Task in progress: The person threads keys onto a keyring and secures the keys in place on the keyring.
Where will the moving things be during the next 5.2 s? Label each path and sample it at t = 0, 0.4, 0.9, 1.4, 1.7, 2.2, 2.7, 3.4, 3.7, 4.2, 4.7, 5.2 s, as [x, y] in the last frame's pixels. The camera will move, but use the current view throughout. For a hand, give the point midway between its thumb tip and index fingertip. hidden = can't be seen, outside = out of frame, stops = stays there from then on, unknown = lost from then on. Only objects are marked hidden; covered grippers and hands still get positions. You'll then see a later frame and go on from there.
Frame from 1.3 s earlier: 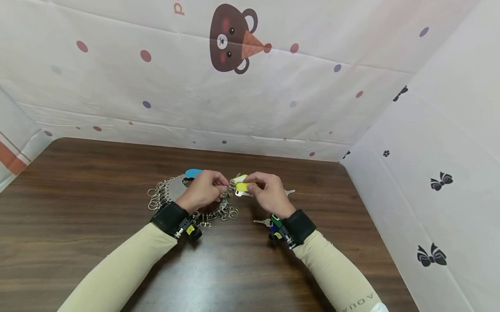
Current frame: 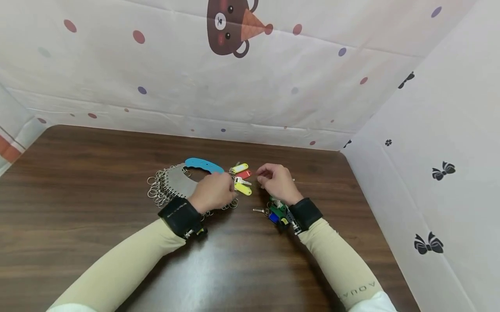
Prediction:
key with green tag: [276, 211] [276, 211] [274, 207] [252, 201] [254, 206] [248, 207] [244, 208] [236, 203] [234, 201] [238, 202] stops
left hand: [234, 198] [239, 206] [221, 209] [234, 207] [232, 202] [230, 192] [229, 194] [225, 191] [227, 187] [232, 189] stops
right hand: [258, 177] [270, 188] [271, 198] [259, 192] [255, 194] [239, 195] [234, 196] [235, 193] [234, 192] [235, 188] stops

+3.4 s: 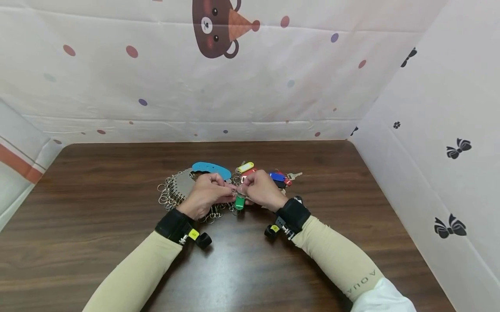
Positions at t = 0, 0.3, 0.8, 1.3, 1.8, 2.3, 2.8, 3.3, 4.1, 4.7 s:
key with blue tag: [279, 216] [279, 216] [279, 216] [279, 216] [279, 216] [279, 216] [279, 216] [279, 216] [265, 212] [247, 208]
left hand: [229, 191] [232, 187] [237, 189] [237, 189] [236, 189] [238, 194] [236, 192] [230, 224] [232, 203] [230, 203]
right hand: [240, 193] [239, 192] [239, 187] [238, 187] [238, 186] [241, 190] [245, 194] [268, 201] [273, 217] [251, 203]

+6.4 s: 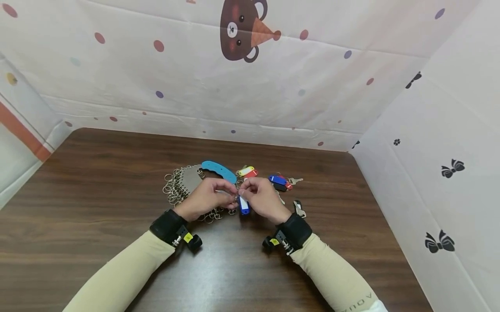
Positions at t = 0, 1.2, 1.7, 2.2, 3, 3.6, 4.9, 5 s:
key with blue tag: [244, 205] [245, 207] [244, 206] [244, 207] [244, 205] [246, 204] [255, 221] [255, 221]
left hand: [237, 198] [238, 196] [237, 196] [237, 195] [238, 191] [238, 192] [226, 207] [230, 211]
right hand: [240, 193] [241, 194] [240, 193] [241, 194] [241, 194] [242, 197] [295, 209] [300, 217]

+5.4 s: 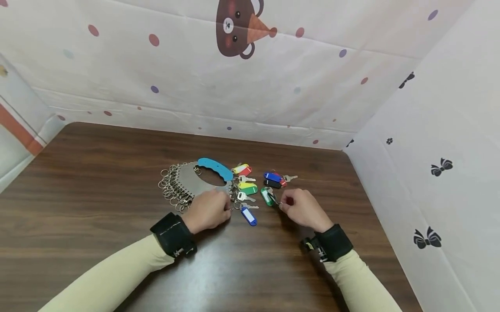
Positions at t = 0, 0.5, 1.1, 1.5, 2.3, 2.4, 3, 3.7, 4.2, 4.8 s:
key with black tag: [274, 200] [256, 204] [245, 216] [243, 220] [241, 222] stops
left hand: [226, 216] [222, 208] [223, 203] [221, 200] stops
right hand: [283, 209] [261, 196] [235, 206] [233, 211] [231, 213] [231, 212] [230, 213] [228, 214] stops

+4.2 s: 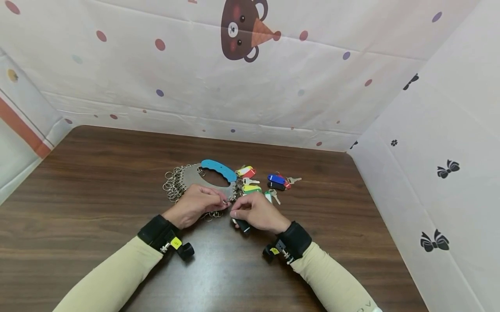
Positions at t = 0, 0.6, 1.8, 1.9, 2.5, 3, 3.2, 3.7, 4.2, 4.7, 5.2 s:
key with black tag: [243, 225] [243, 226] [243, 225] [243, 225] [244, 217] [244, 213] [245, 215] [244, 218] [241, 217] [238, 215] [238, 213]
right hand: [231, 217] [230, 217] [230, 217] [230, 218] [233, 206] [234, 202] [236, 204] [234, 206] [230, 207] [231, 204] [230, 202]

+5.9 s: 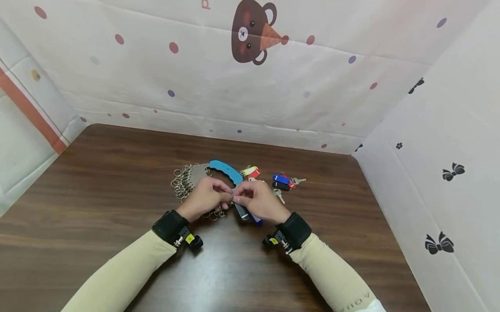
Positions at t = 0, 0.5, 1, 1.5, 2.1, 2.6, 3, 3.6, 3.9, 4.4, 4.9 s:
key with black tag: [243, 211] [242, 212] [243, 208] [255, 223] [249, 228] [249, 228] [249, 228] hidden hidden hidden hidden
key with red tag: [291, 185] [291, 185] [291, 185] [291, 185] [290, 184] [283, 180] [272, 173] [227, 213] [227, 213] [227, 213] [229, 219]
left hand: [233, 197] [234, 198] [234, 198] [229, 205] [218, 227] [214, 210] [216, 208] [216, 201] [216, 201] [222, 201] [221, 201]
right hand: [234, 200] [235, 201] [238, 196] [249, 213] [288, 177] [282, 173] [272, 165] [224, 202] [223, 202] [222, 201] [224, 206]

